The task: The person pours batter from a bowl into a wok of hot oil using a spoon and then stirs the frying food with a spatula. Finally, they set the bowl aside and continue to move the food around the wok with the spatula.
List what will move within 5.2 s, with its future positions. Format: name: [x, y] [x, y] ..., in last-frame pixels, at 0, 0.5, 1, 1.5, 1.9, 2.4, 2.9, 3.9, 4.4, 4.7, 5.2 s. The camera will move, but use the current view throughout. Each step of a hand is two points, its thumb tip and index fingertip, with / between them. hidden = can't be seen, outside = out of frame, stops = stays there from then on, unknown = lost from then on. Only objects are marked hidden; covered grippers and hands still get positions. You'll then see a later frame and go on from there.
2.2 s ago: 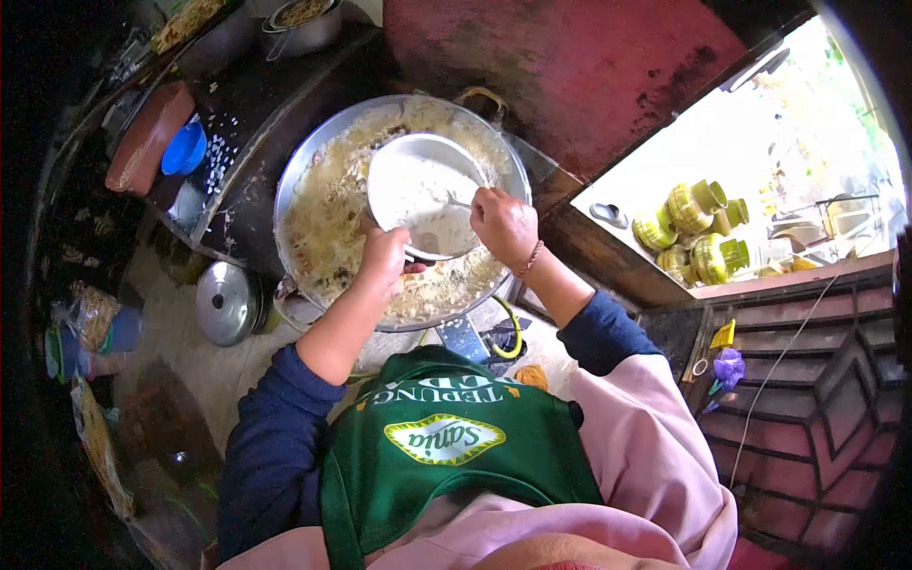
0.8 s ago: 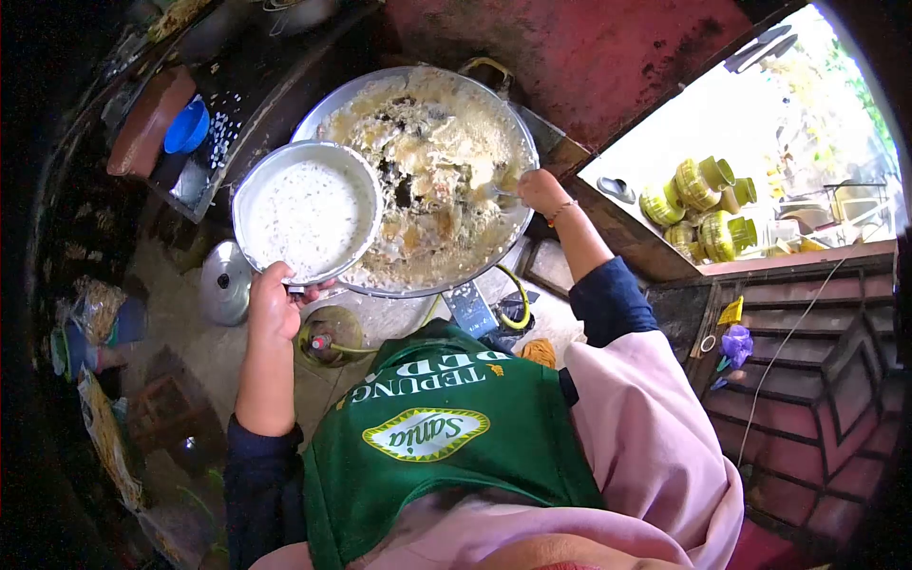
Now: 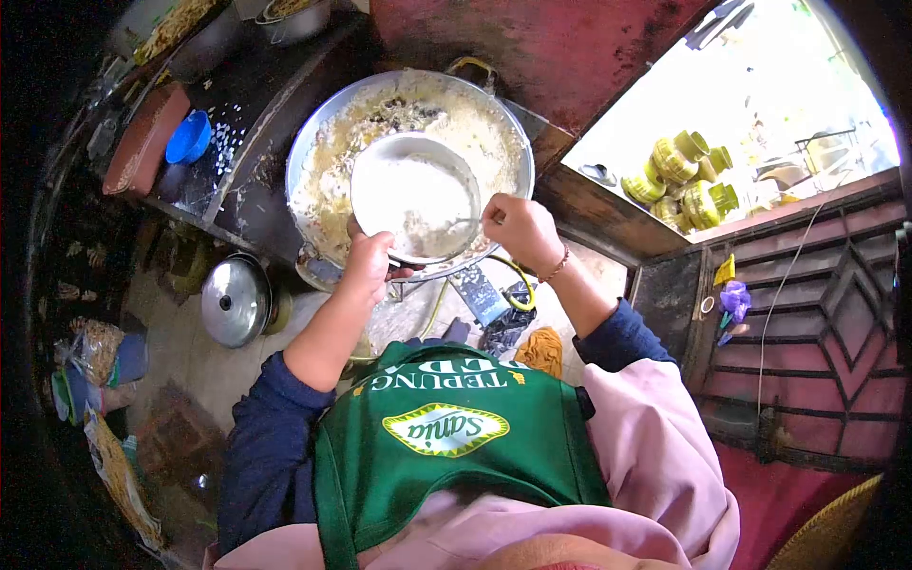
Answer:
metal batter bowl: [415, 198] [447, 169] [369, 144] [251, 243] [242, 285] [239, 297] [240, 305] [248, 311] [246, 308] [244, 304] [247, 294]
metal spoon: [456, 222] [492, 169] [529, 199] [504, 225] [402, 251] [420, 235] [438, 260] [513, 204] [416, 204] [387, 195] [408, 186]
left hand: [390, 235]/[391, 224] [425, 202]/[405, 186] [349, 180]/[361, 179] [244, 297]/[254, 282] [236, 337]/[250, 324] [235, 349]/[247, 331] [237, 358]/[249, 342] [244, 368]/[255, 344] [243, 364]/[256, 344] [244, 361]/[257, 340] [243, 348]/[256, 331]
right hand: [489, 222]/[492, 220] [529, 185]/[531, 186] [546, 208]/[543, 212] [535, 223]/[535, 222] [454, 237]/[455, 236] [451, 228]/[456, 229] [470, 246]/[472, 249] [541, 206]/[543, 209] [453, 202]/[450, 202] [409, 185]/[405, 187] [434, 171]/[430, 173]

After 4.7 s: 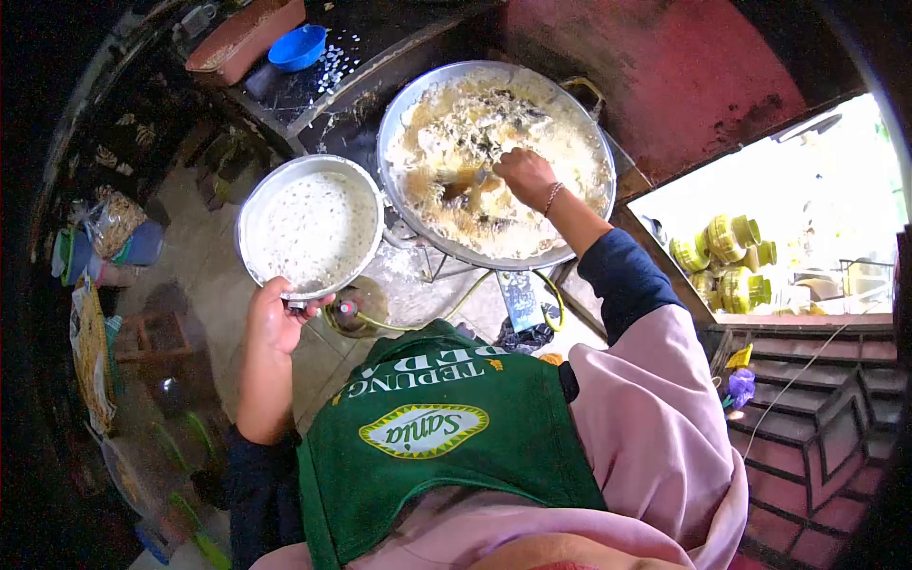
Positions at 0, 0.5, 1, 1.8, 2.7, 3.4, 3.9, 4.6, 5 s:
metal batter bowl: [309, 225] [313, 217] [306, 201] [310, 192] [286, 207] [286, 212] [291, 207] [325, 202] [324, 192]
metal spoon: [482, 177] [506, 176] [484, 202] [345, 177] [398, 198] [386, 201] [449, 155] [362, 213] [378, 208]
left hand: [288, 283]/[307, 267] [290, 269]/[307, 258] [270, 242]/[291, 229] [283, 230]/[291, 214] [263, 246]/[262, 226] [261, 249]/[264, 226] [262, 249]/[268, 226] [292, 241]/[294, 215] [291, 232]/[293, 211]
right hand: [506, 175]/[502, 175] [536, 172]/[532, 172] [501, 227]/[497, 226] [376, 192]/[379, 188] [421, 220]/[420, 219] [403, 228]/[407, 217] [467, 174]/[469, 168] [393, 217]/[397, 214] [423, 222]/[427, 221]

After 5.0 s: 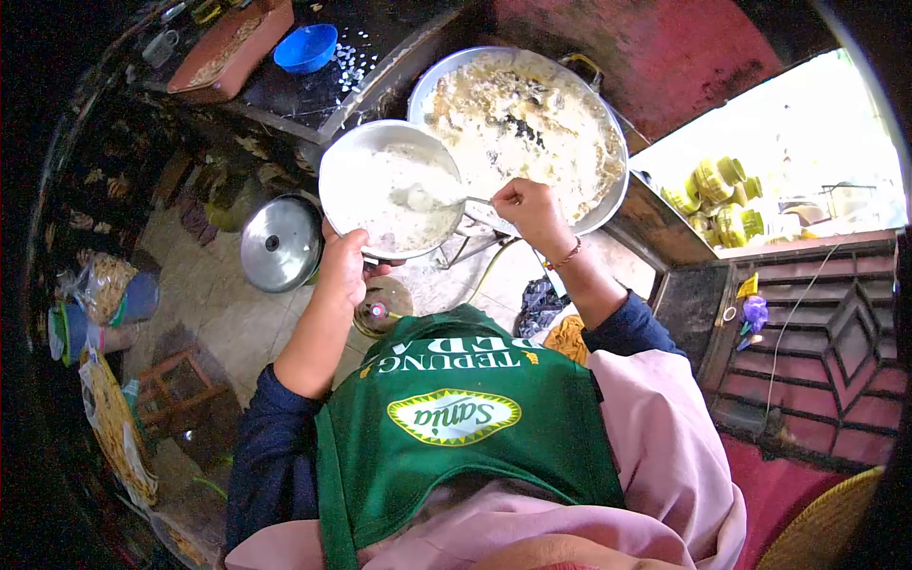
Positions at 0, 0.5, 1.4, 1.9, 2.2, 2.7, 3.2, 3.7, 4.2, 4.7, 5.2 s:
metal batter bowl: [392, 188] [357, 176] [395, 200] [455, 212] [474, 221] [468, 221] [414, 206] [459, 208] [512, 215] [505, 209] [443, 199]
metal spoon: [449, 197] [511, 229] [542, 192] [476, 203] [506, 247] [515, 214] [572, 226] [567, 203] [554, 197] [550, 205] [599, 204]
left hand: [366, 234]/[354, 213] [340, 222]/[337, 205] [380, 254]/[369, 232] [451, 266]/[446, 248] [474, 276]/[436, 250] [471, 270]/[454, 250] [425, 258]/[422, 243] [468, 260]/[459, 241] [514, 260]/[486, 232] [505, 252]/[480, 231] [451, 247]/[450, 236]
right hand: [499, 204]/[499, 203] [549, 240]/[550, 238] [567, 200]/[563, 194] [544, 212]/[535, 208] [553, 242]/[549, 239] [574, 218]/[572, 213] [608, 233]/[607, 230] [612, 220]/[611, 219] [601, 208]/[602, 206] [610, 210]/[609, 208] [638, 212]/[637, 208]

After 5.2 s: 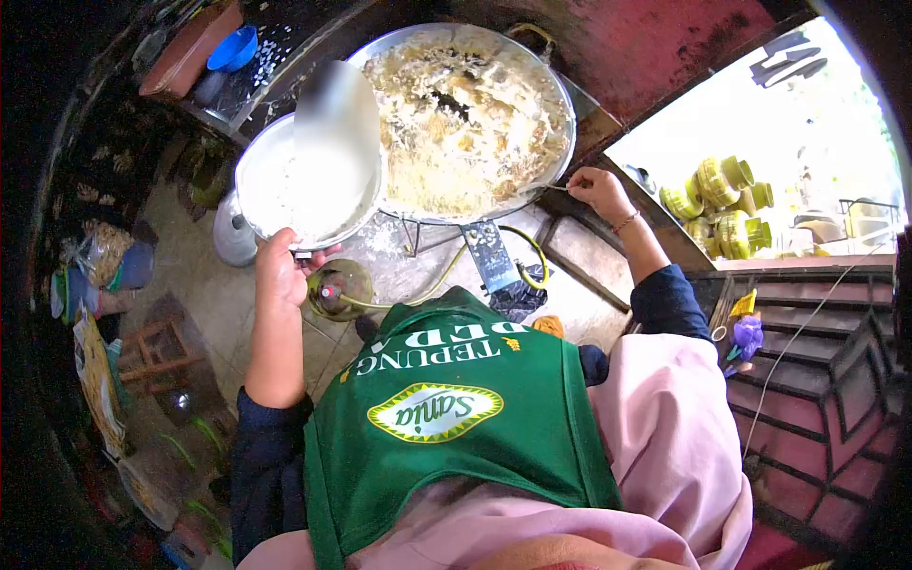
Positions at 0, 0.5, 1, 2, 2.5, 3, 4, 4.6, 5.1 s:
metal batter bowl: [309, 181] [292, 186] [240, 136] [232, 54] stops
metal spoon: [536, 187] [492, 151] [284, 139] [245, 50] stops
left hand: [293, 228]/[307, 218] [269, 236]/[285, 226] [214, 182]/[231, 173] [195, 74]/[208, 78] [168, 251]/[159, 250] [173, 288]/[173, 286] [148, 28]/[163, 19] unknown
right hand: [572, 194]/[572, 190] [534, 169]/[534, 166] [380, 182]/[380, 168] [511, 293]/[514, 290] [513, 289]/[512, 290] [422, 318]/[424, 322] [196, 5]/[194, 10] outside outside

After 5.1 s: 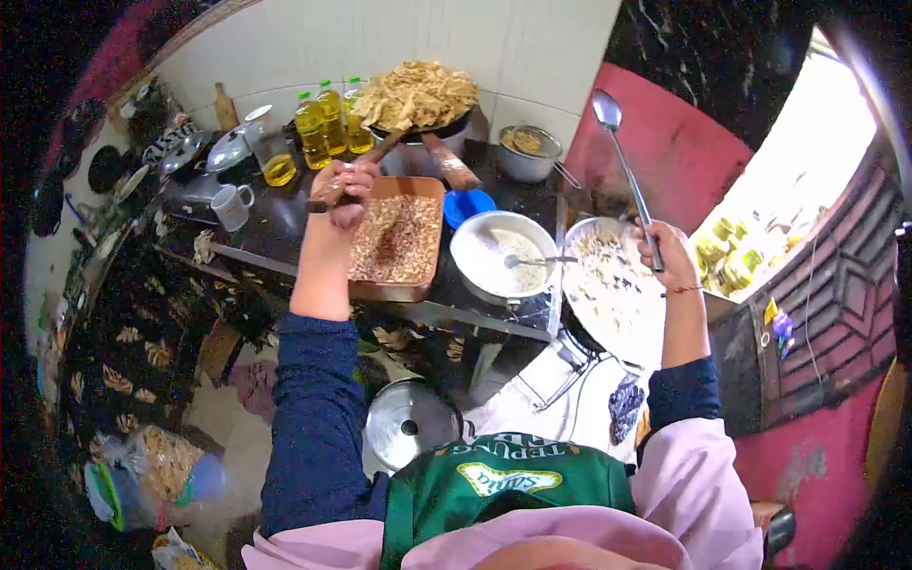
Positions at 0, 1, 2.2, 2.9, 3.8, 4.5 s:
long metal spatula: [628, 174] [671, 278] [713, 297] [715, 283] [733, 315] [708, 337]
left hand: [343, 167]/[359, 163] [435, 502]/[434, 505] outside [595, 553]/[578, 560] outside outside
right hand: [649, 225]/[642, 224] [690, 304]/[681, 295] [738, 316]/[733, 311] [740, 284]/[735, 281] [757, 282]/[749, 284] [738, 316]/[729, 315]

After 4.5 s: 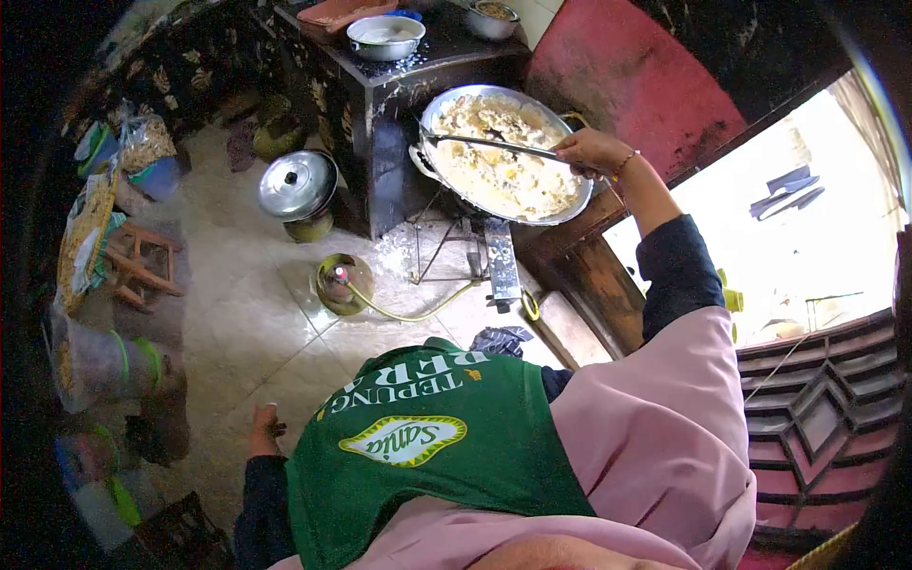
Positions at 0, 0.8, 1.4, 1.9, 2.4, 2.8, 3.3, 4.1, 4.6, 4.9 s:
long metal spatula: [494, 144] [549, 136] [543, 198] [573, 192] [551, 193] [537, 198] [562, 168] [538, 201] [517, 169] [562, 183]
left hand: [268, 404]/[268, 406] [266, 406]/[262, 405] [277, 375]/[270, 369] [273, 379]/[272, 362] [272, 388]/[270, 375] [273, 394]/[267, 386] [276, 398]/[271, 385] [275, 397]/[269, 388] [285, 378]/[278, 369] [284, 388]/[279, 378]
right hand: [563, 157]/[557, 159] [592, 181]/[586, 170] [552, 245]/[548, 235] [579, 238]/[575, 229] [552, 244]/[555, 241] [539, 234]/[538, 228] [557, 225]/[558, 213] [543, 220]/[541, 221] [542, 229]/[538, 215] [569, 241]/[564, 230]

